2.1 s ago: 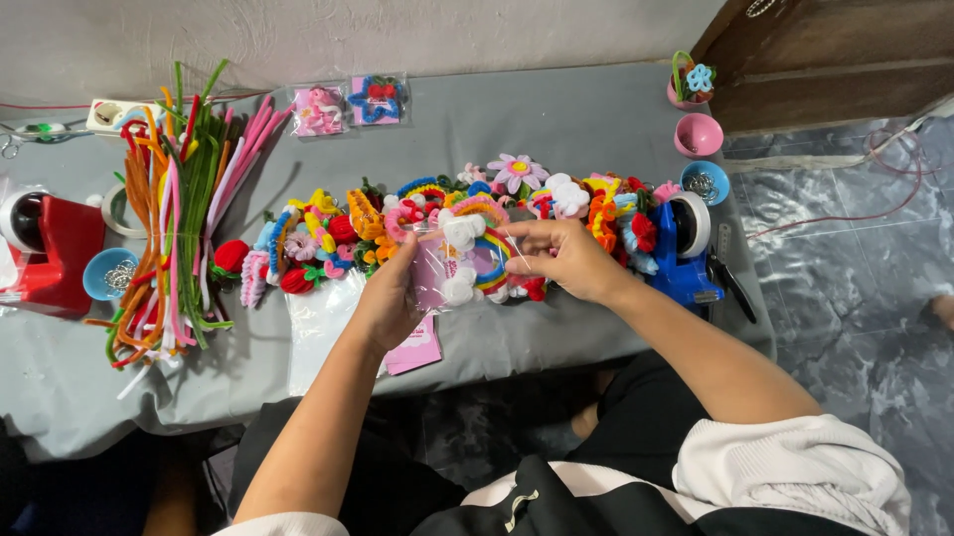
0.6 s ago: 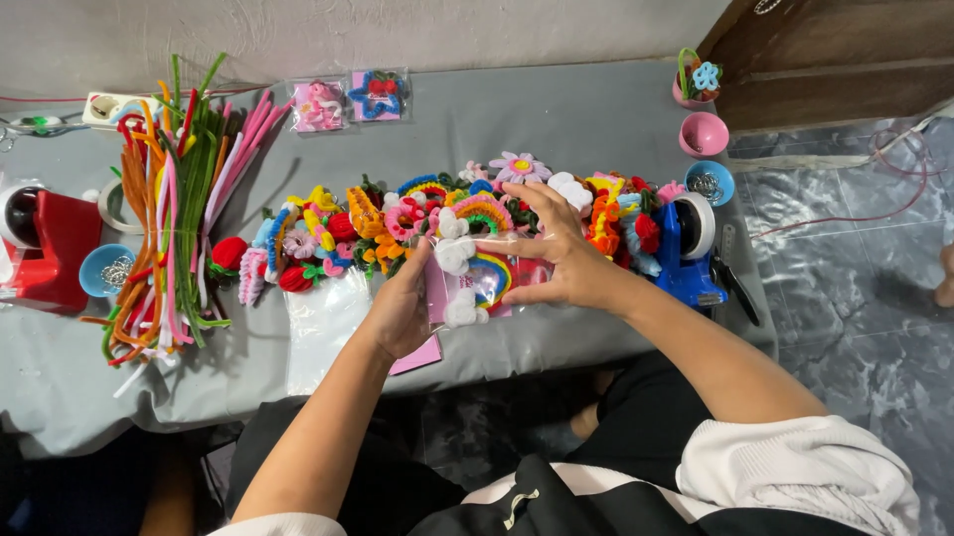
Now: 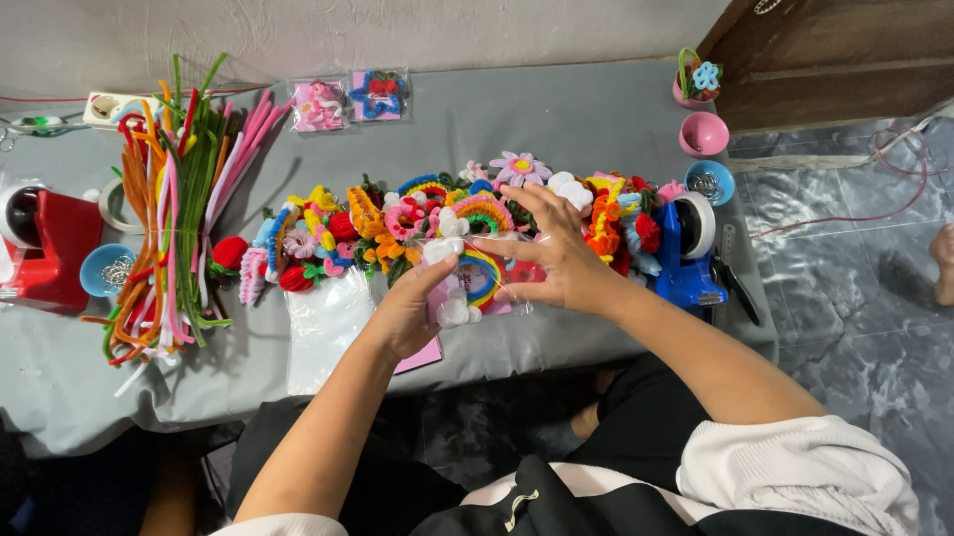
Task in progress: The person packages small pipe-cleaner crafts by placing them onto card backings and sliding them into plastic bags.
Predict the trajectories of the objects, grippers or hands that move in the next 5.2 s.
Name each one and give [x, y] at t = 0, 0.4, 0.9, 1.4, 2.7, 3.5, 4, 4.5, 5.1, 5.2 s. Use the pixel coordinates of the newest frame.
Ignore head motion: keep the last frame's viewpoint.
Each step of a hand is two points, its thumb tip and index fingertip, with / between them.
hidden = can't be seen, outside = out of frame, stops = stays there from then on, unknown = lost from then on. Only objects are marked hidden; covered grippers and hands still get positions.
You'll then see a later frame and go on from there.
pipe-cleaner rainbow with pink card in clear bag: [473, 278] [473, 274] [473, 274] [476, 271] [475, 263] [490, 281] [472, 259] [470, 277] [460, 271] [458, 272]
left hand: [457, 250]/[474, 254] [470, 255]/[475, 248] [466, 251]/[474, 246] [468, 254]/[467, 243] [449, 242]/[466, 238] [474, 258]/[488, 255] [447, 257]/[449, 233] [445, 247]/[448, 234] [427, 239]/[432, 243] [424, 240]/[429, 245]
right hand: [493, 300]/[476, 250] [507, 266]/[503, 255] [511, 277]/[507, 258] [522, 264]/[526, 257] [573, 184]/[523, 217] [515, 253]/[513, 247] [525, 252]/[525, 250] [518, 256]/[520, 213] [510, 232]/[509, 223] [508, 237]/[502, 227]

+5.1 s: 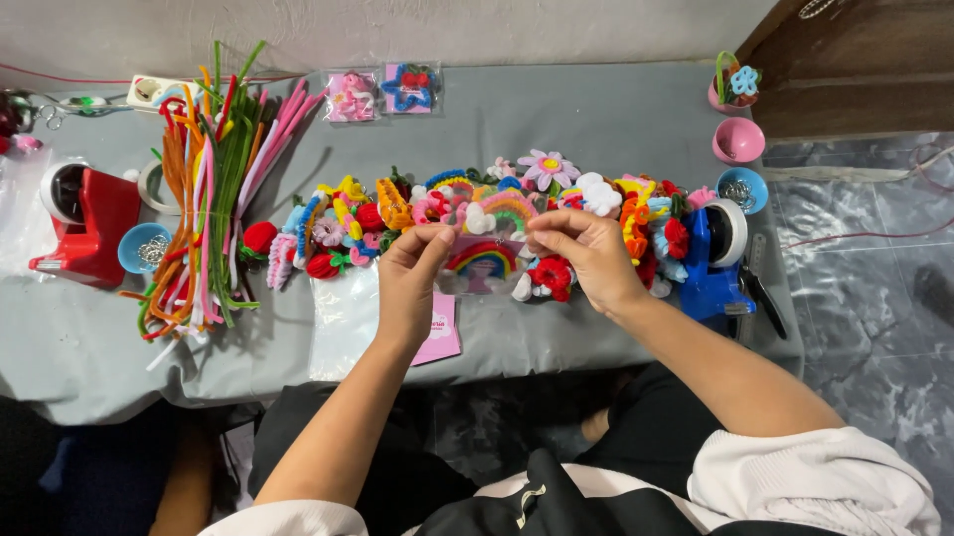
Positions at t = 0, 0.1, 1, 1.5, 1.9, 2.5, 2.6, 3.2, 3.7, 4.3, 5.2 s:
pipe-cleaner rainbow with pink card in clear bag: [481, 266] [479, 267] [506, 262] [499, 250] [489, 246] [459, 237] [459, 236] [454, 237] [462, 237] [461, 233] [487, 275]
left hand: [452, 233]/[456, 237] [449, 233]/[453, 238] [470, 246]/[456, 214] [489, 259]/[481, 235] [466, 253]/[466, 234] [435, 246]/[435, 229] [435, 247]/[431, 232] [426, 251]/[426, 231] [435, 247]/[436, 228] [439, 244]/[439, 219] [490, 264]/[520, 271]
right hand: [533, 230]/[532, 221] [531, 235]/[526, 224] [549, 219]/[548, 235] [549, 221]/[542, 231] [613, 198]/[607, 188] [747, 300]/[737, 295] [744, 300]/[737, 299] [744, 317]/[748, 317] [739, 322]/[745, 314] [736, 326]/[740, 320] [511, 265]/[494, 201]

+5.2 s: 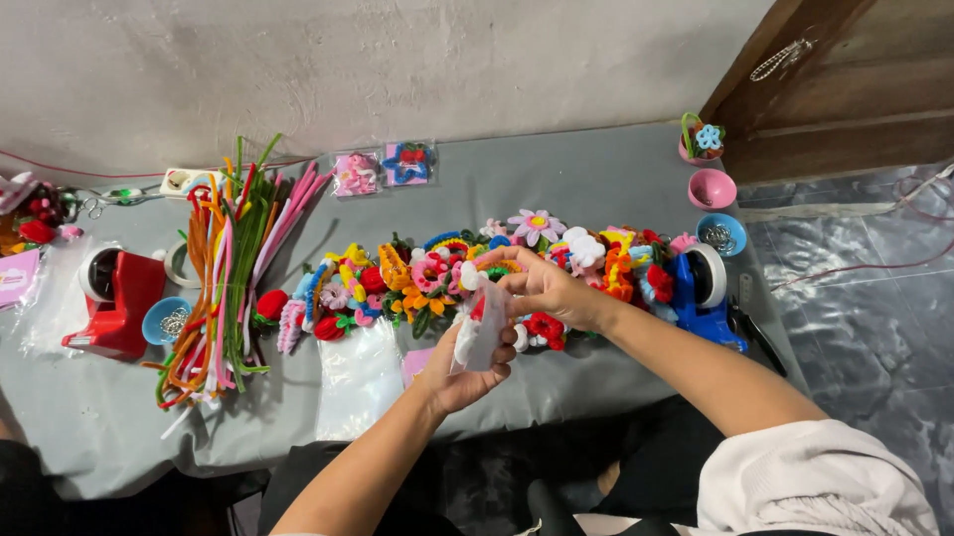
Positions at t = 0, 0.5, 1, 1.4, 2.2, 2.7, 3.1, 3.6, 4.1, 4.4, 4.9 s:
pipe-cleaner rainbow with pink card in clear bag: [480, 326] [500, 308] [487, 286] [491, 286] [495, 293] [496, 303] [492, 308] [489, 312] [471, 297] [483, 294] [480, 298]
left hand: [484, 316]/[512, 320] [494, 302]/[496, 288] [471, 295]/[471, 277] [475, 301]/[475, 279] [479, 304]/[479, 281] [487, 310]/[480, 282] [477, 301]/[491, 300] [470, 302]/[485, 297] [448, 285]/[454, 274] [455, 287]/[448, 274] [464, 290]/[462, 270]
right hand: [499, 316]/[482, 258] [516, 303]/[512, 238] [521, 269]/[518, 265] [503, 287]/[505, 289] [505, 289]/[510, 290] [502, 293]/[505, 294] [498, 299]/[503, 299] [497, 306]/[509, 306] [496, 317]/[504, 301] [511, 304]/[513, 294] [506, 309]/[500, 257]

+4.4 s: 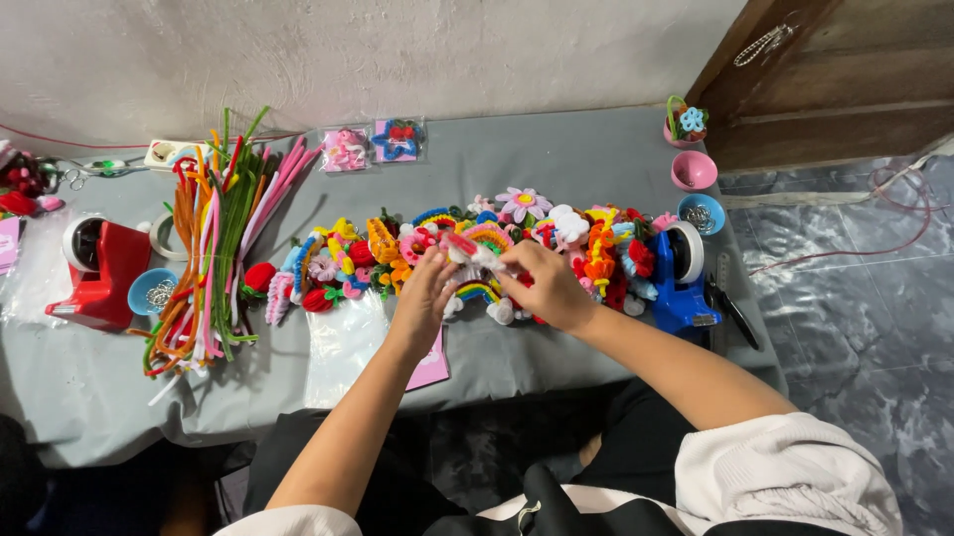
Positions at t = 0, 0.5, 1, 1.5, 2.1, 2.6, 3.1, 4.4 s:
pipe-cleaner rainbow with pink card in clear bag: [471, 261] [468, 264] [476, 263] [475, 264] [500, 207] [461, 133] [460, 136] [454, 139]
left hand: [443, 256]/[437, 246] [452, 262]/[451, 243] [463, 280]/[458, 253] [460, 284]/[456, 260] [378, 242]/[380, 220] [301, 241]/[314, 223] [298, 249]/[317, 234] [313, 324]/[313, 325]
right hand: [498, 275]/[500, 264] [493, 277]/[488, 227] [499, 281]/[490, 223] [497, 284]/[489, 226] [519, 216]/[528, 182] [475, 138]/[495, 120] [473, 144]/[491, 130] [459, 333]/[468, 343]

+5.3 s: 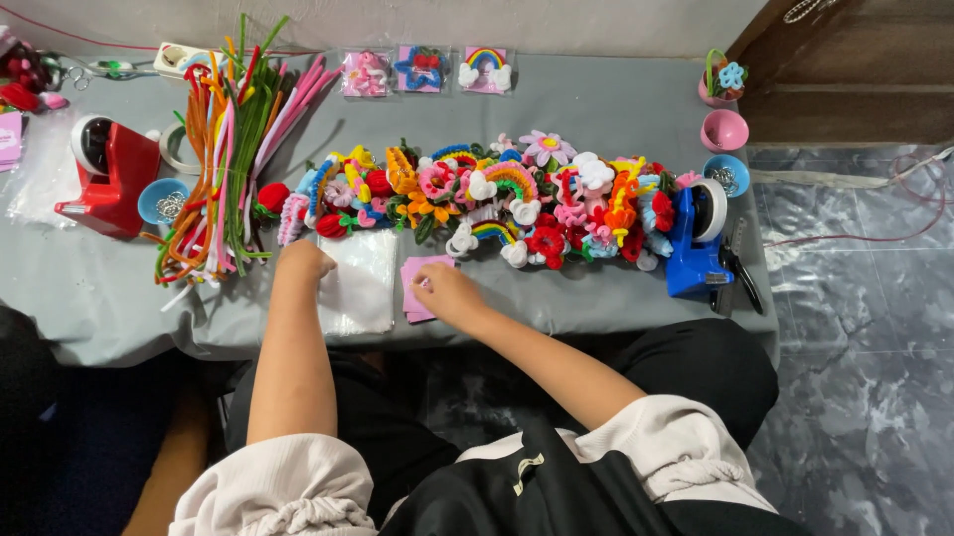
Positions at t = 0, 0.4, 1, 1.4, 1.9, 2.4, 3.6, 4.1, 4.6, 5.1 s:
pink backing card: [428, 286] [428, 282] [464, 228] [499, 254] [496, 271] [497, 278] [549, 185] [525, 178] [502, 234] [501, 237]
clear plastic bag: [356, 280] [356, 278] [354, 204] [461, 215] [465, 228] [484, 222] [482, 228] [493, 235] [496, 250] [496, 258]
left hand: [335, 265]/[311, 261] [317, 260]/[303, 256] [348, 213]/[356, 214] [434, 202]/[451, 201] [419, 207]/[422, 200] [461, 218]/[466, 232] [462, 230]/[464, 226] [489, 247]/[488, 239] [486, 248]/[487, 250] [483, 270]/[489, 259]
right hand: [414, 290]/[418, 288] [433, 280]/[460, 286] [478, 226]/[483, 191] [521, 241]/[522, 234] [512, 262]/[512, 255] [515, 267]/[514, 260] [580, 179]/[582, 155] [564, 184]/[571, 162] [528, 219]/[522, 199] [526, 225]/[515, 198]

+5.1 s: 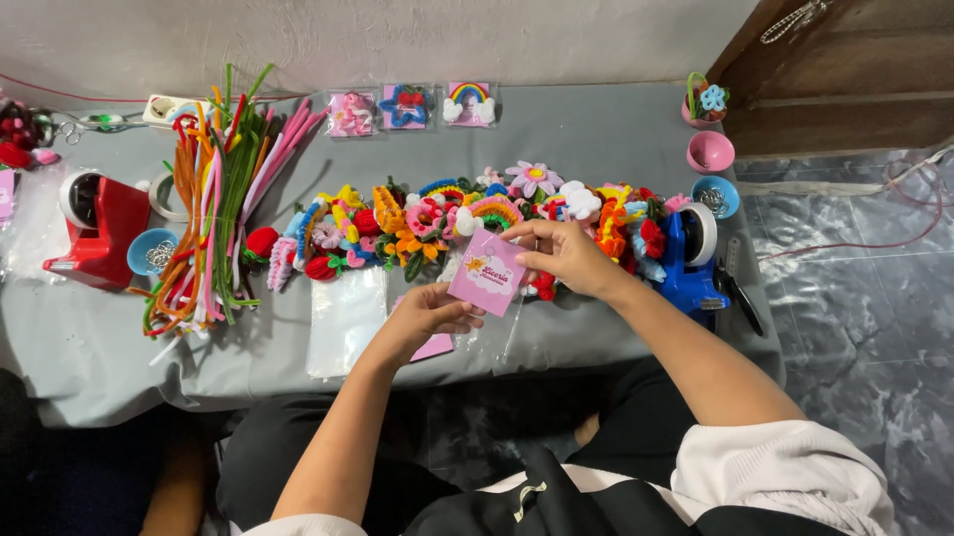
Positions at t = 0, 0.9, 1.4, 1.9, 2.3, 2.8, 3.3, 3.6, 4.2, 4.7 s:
pink backing card: [489, 272] [481, 299] [482, 315] [437, 279] [415, 256] [404, 252] [398, 251] [399, 250] [416, 252] [421, 257]
clear plastic bag: [486, 293] [482, 293] [484, 305] [440, 267] [414, 240] [404, 234] [400, 232] [401, 234] [417, 237] [422, 243]
red pipe-cleaner cherries with green stem: hidden hidden hidden hidden hidden hidden hidden hidden [598, 223] [573, 220]
left hand: [473, 307]/[479, 293] [483, 297]/[487, 290] [483, 301]/[490, 297] [436, 267]/[445, 268] [406, 247]/[413, 239] [396, 244]/[402, 235] [390, 242]/[395, 232] [395, 241]/[400, 232] [412, 240]/[418, 239] [415, 247]/[421, 243]
right hand: [514, 260]/[501, 233] [506, 280]/[499, 264] [515, 287]/[502, 275] [577, 191]/[572, 186] [618, 167]/[615, 165] [655, 161]/[654, 158] [663, 188]/[660, 181] [644, 216]/[653, 212] [599, 196]/[609, 196] [604, 189]/[593, 185]

